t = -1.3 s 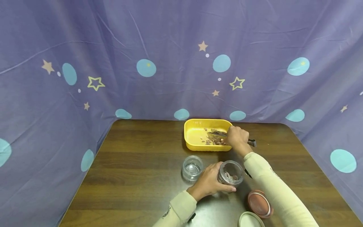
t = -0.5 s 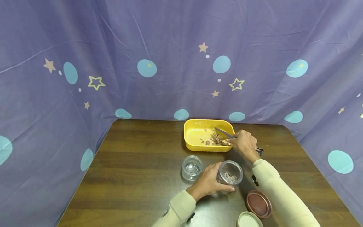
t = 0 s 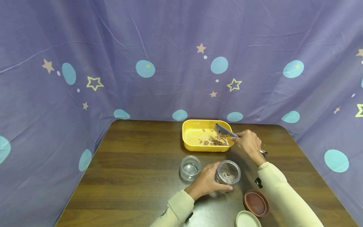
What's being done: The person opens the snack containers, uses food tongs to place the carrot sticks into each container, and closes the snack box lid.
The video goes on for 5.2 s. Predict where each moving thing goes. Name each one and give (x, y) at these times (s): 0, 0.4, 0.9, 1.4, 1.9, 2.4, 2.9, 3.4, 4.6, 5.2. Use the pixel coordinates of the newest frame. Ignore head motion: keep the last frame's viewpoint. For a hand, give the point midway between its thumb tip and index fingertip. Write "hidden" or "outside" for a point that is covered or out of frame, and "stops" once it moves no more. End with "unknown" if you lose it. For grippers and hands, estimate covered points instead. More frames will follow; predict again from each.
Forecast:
metal food tongs: (236, 136) (242, 138) (253, 151) (261, 174) (262, 174) (254, 149) (234, 139) (232, 140) (236, 140) (239, 138)
bunch of carrot sticks: (220, 135) (223, 135) (230, 146) (231, 164) (229, 171) hidden hidden hidden hidden hidden
right hand: (229, 136) (236, 138) (248, 152) (254, 172) (253, 173) (245, 149) (228, 141) (226, 143) (228, 142) (231, 138)

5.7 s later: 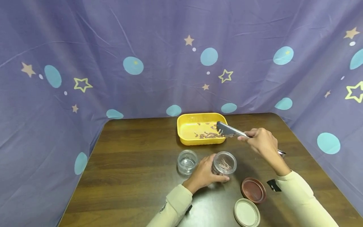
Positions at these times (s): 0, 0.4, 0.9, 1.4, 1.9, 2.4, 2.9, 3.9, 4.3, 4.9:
metal food tongs: (245, 136) (260, 155) (262, 169) (246, 138) (224, 130) (219, 133) (220, 132) (220, 133) (228, 129) (234, 125)
bunch of carrot sticks: (221, 132) (225, 146) (225, 164) hidden hidden hidden hidden hidden hidden hidden
bunch of carrot sticks: hidden hidden hidden hidden hidden hidden hidden (204, 134) (209, 131) (215, 125)
right hand: (237, 135) (251, 155) (252, 168) (237, 139) (217, 135) (212, 138) (213, 137) (213, 137) (220, 129) (227, 124)

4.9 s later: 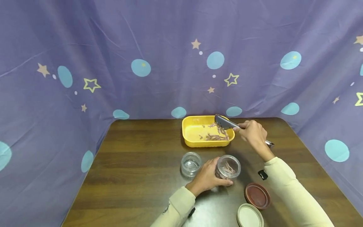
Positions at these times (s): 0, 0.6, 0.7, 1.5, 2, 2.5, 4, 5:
metal food tongs: (239, 129) (261, 150) (264, 154) (261, 163) (259, 165) (256, 159) (236, 139) (232, 135)
bunch of carrot sticks: (220, 128) (231, 147) (232, 151) (228, 163) (228, 167) (228, 167) (228, 167) hidden
left hand: (223, 170) (223, 168) (223, 168) (224, 167) (225, 168) (223, 167) (190, 159) (189, 160)
right hand: (232, 127) (253, 149) (254, 152) (250, 162) (249, 164) (248, 158) (232, 140) (227, 138)

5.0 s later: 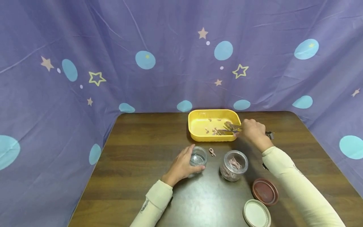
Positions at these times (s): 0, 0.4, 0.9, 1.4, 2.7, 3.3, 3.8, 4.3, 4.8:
metal food tongs: (240, 131) (244, 130) (242, 131) (242, 132) (238, 140) (222, 155) (222, 153) (244, 128) (238, 129)
bunch of carrot sticks: hidden hidden hidden (223, 131) (213, 137) (194, 155) (197, 160) hidden hidden
right hand: (235, 133) (236, 132) (236, 134) (235, 135) (231, 139) (214, 154) (215, 152) (236, 129) (232, 134)

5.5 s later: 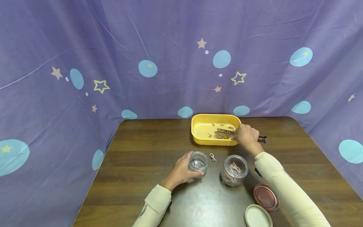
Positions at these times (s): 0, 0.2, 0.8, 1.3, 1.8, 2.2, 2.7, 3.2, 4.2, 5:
metal food tongs: (238, 134) (238, 134) (241, 134) (246, 132) (232, 143) (222, 154) (245, 132) (240, 134) (237, 134) (242, 132)
bunch of carrot sticks: hidden hidden (222, 134) (226, 130) (206, 144) (196, 163) hidden hidden hidden hidden
right hand: (230, 138) (229, 138) (233, 135) (238, 132) (223, 143) (213, 153) (239, 136) (235, 139) (228, 136) (233, 133)

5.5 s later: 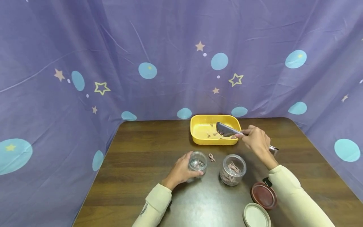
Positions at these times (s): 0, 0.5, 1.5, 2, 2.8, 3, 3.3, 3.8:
metal food tongs: (242, 135) (226, 150) (230, 140) (246, 130) (241, 133) (241, 134) (243, 133) (249, 136)
bunch of carrot sticks: (221, 134) (200, 151) (197, 163) hidden hidden hidden hidden hidden
right hand: (234, 134) (217, 149) (223, 141) (242, 134) (233, 132) (234, 132) (235, 129) (241, 135)

